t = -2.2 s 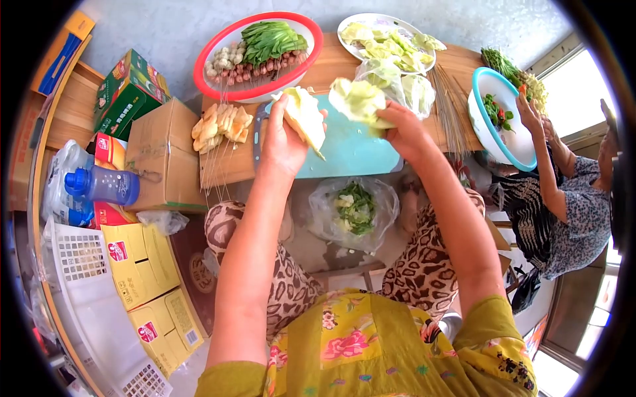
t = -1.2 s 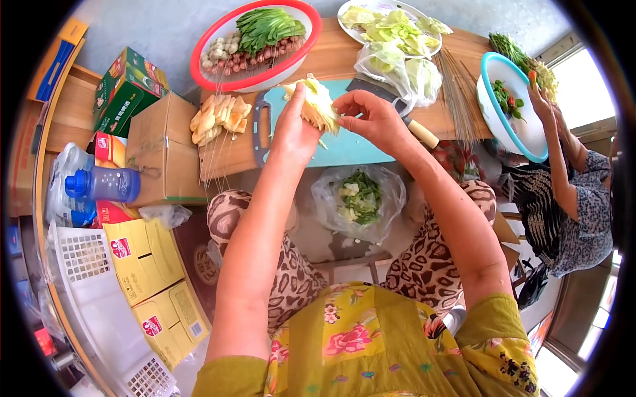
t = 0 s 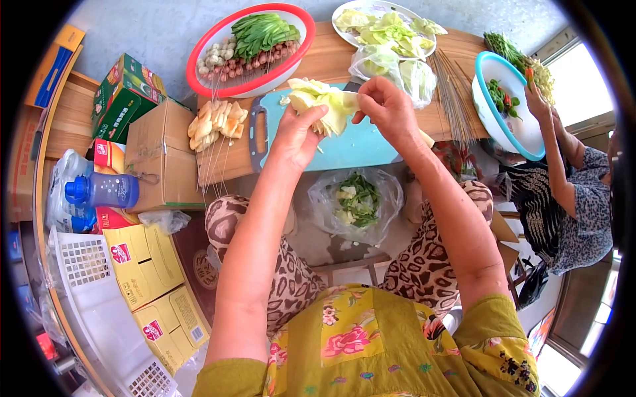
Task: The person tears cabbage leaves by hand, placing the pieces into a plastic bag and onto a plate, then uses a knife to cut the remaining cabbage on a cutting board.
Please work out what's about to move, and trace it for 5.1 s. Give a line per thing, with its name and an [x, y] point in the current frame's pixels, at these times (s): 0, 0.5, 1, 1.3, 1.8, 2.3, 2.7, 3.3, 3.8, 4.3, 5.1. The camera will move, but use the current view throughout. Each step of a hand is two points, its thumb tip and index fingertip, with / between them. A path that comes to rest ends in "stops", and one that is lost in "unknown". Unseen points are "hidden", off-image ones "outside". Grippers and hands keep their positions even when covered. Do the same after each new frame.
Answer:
pale cabbage wedge: [316, 104] [324, 105] [325, 110] [321, 111] [319, 110] [289, 103] [296, 98] [310, 103] [315, 107] [315, 109] [330, 112]
torn cabbage leaf: hidden hidden [353, 98] [353, 99] [358, 97] [368, 93] hidden hidden hidden hidden hidden
left hand: [327, 107]/[317, 87] [343, 119]/[315, 93] [344, 120]/[321, 95] [335, 110]/[314, 97] [316, 109]/[306, 94] [279, 103]/[280, 87] [285, 93]/[284, 83] [304, 96]/[300, 89] [311, 99]/[306, 92] [312, 101]/[312, 91] [321, 107]/[326, 93]
right hand: [361, 99]/[364, 100] [340, 116]/[349, 97] [369, 98]/[367, 100] [369, 97]/[367, 99] [377, 93]/[375, 94] [388, 90]/[385, 91] [367, 67]/[360, 68] [333, 124]/[340, 114] [352, 110]/[354, 105] [368, 94]/[369, 93] [351, 123]/[350, 102]

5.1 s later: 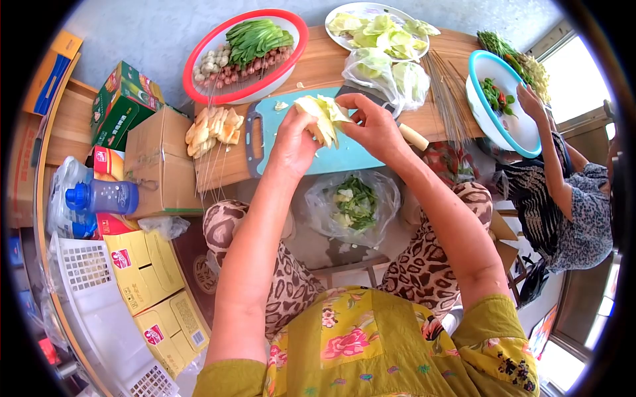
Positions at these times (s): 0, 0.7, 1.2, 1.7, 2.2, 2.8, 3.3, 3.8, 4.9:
pale cabbage wedge: [322, 117] [325, 117] [334, 120] [329, 121] [317, 124] [309, 115] [321, 112] [325, 112] [330, 118]
left hand: [313, 113]/[318, 99] [320, 115]/[326, 100] [327, 115]/[325, 98] [323, 116]/[322, 103] [310, 116]/[306, 104] [295, 103]/[298, 99] [316, 102]/[317, 94] [314, 103]/[314, 93] [328, 113]/[317, 98]
right hand: [343, 128]/[342, 107] [361, 113]/[353, 90] [352, 122]/[352, 99] [355, 117]/[354, 98] [367, 101]/[364, 87] [355, 84]/[352, 78] [342, 128]/[338, 107] [347, 111]/[344, 111] [348, 123]/[344, 113]

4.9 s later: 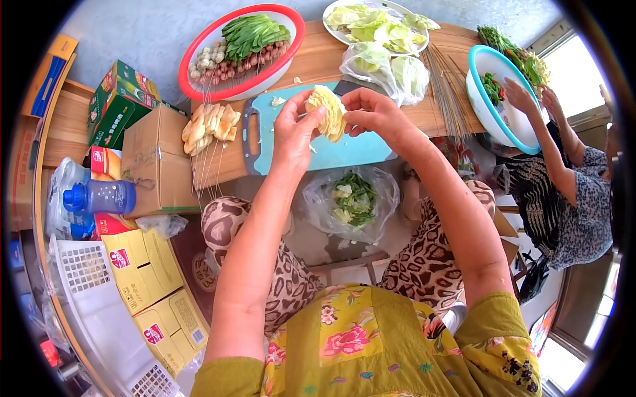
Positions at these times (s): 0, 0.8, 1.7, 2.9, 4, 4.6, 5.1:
pale cabbage wedge: [327, 112] [308, 114] [329, 108] [333, 114] [323, 112] stops
left hand: [325, 107]/[314, 92] [312, 108]/[307, 94] [321, 104]/[320, 86] [333, 109]/[330, 94] [329, 120]/[323, 96] [314, 110]/[318, 96] [320, 113]/[324, 93]
right hand: [345, 117]/[342, 107] [360, 104]/[356, 99] [341, 112]/[346, 109] [343, 122]/[344, 109] [336, 117]/[343, 114] [350, 112]/[351, 109] [332, 115]/[337, 108]

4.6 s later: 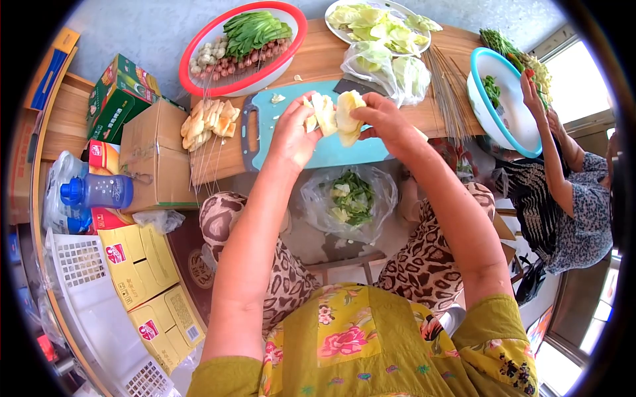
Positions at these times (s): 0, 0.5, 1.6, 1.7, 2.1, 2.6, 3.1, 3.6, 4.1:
pale cabbage wedge: [320, 113] [324, 110] [334, 129] [344, 143] hidden hidden hidden hidden hidden
left hand: [314, 108]/[319, 94] [320, 111]/[325, 91] [334, 125]/[343, 112] [347, 147]/[355, 136] [341, 182]/[343, 168] [297, 116]/[286, 100] [301, 114]/[288, 101] [343, 133]/[333, 115] [311, 86]/[298, 76]
right hand: [350, 110]/[351, 107] [333, 113]/[337, 106] [388, 85]/[382, 85] [399, 92]/[392, 91] [412, 104]/[403, 102] [404, 121]/[397, 120] [406, 122]/[399, 121] [409, 122]/[403, 121] [411, 131]/[409, 122]

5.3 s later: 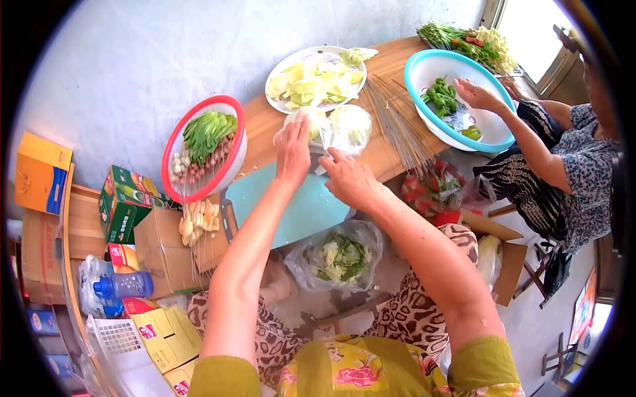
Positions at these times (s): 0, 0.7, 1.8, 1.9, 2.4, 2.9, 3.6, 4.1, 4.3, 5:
white plastic bag with cabbage: [330, 128] [318, 127] [314, 133] [314, 142] [289, 139] [300, 116] [268, 108] [149, 302] [177, 350] [221, 334]
round green cabbage head: [312, 125] [312, 125] [293, 130] [291, 140] [299, 136] [329, 114] [373, 101] [338, 127] [329, 138] [328, 151]
left hand: [304, 140]/[308, 117] [306, 147]/[309, 135] [283, 147]/[282, 117] [284, 159]/[291, 123] [298, 149]/[287, 120] [293, 160]/[240, 130] [268, 98]/[273, 93] [117, 313]/[118, 306] [162, 356]/[161, 347] [237, 352]/[240, 351]
right hand: [328, 183]/[327, 165] [355, 124]/[352, 123] [361, 131]/[366, 130] [361, 126]/[365, 127] [312, 149]/[328, 103] [320, 122]/[323, 106] [375, 92]/[376, 90] [344, 121]/[332, 117] [335, 133]/[326, 129] [331, 146]/[328, 135]

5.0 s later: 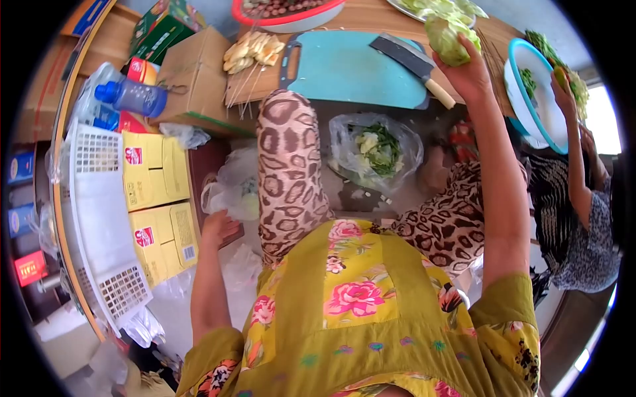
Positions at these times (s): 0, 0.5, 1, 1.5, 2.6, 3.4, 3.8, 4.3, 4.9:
round green cabbage head: [452, 40] [413, 42] [389, 43] [327, 20] [299, 15] [326, 18] [342, 17] [355, 18] [326, 16]
green outer cabbage leaf: hidden hidden hidden [370, 33] [337, 20] [361, 27] [377, 30] [385, 41] [371, 87]
left hand: [224, 210]/[227, 211] [347, 37]/[339, 31] [372, 22]/[383, 32] [313, 8]/[318, 11] [275, 6]/[285, 9] [305, 5]/[314, 9] [328, 4]/[334, 8] [343, 8]/[342, 16] [297, 10]/[321, 7]
right hand: [460, 36]/[452, 32] [412, 66]/[421, 26] [416, 48]/[417, 40] [406, 53]/[406, 45] [419, 40]/[422, 34] [446, 55]/[443, 54] [414, 20]/[416, 5] [378, 46]/[385, 33] [375, 71]/[374, 70]

